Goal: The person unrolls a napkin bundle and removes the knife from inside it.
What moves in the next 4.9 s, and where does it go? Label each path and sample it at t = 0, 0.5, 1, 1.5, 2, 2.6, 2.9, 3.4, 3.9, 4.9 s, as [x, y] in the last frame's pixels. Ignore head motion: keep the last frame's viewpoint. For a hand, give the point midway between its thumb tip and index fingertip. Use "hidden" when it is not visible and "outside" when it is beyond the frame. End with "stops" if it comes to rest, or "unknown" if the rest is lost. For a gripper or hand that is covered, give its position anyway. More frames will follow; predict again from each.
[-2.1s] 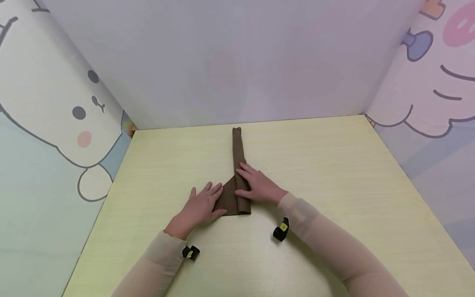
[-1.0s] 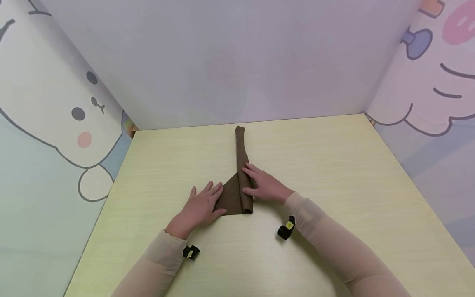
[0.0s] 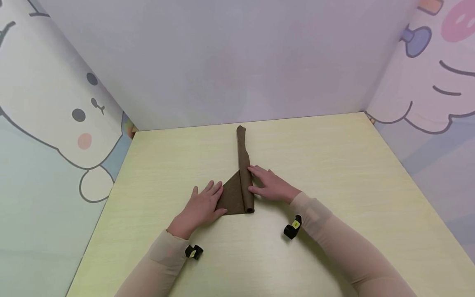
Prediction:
right hand: [249, 178] [245, 177] [230, 180] [233, 180] unknown

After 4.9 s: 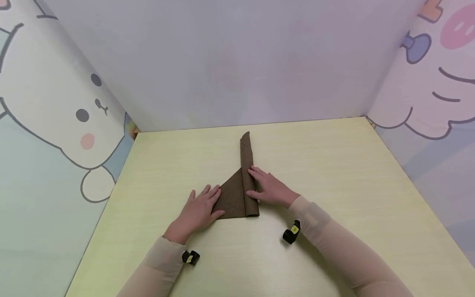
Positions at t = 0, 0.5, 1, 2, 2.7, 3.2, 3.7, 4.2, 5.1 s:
left hand: [222, 203] [229, 200] [231, 203] unknown
right hand: [248, 182] [241, 181] [235, 183] unknown

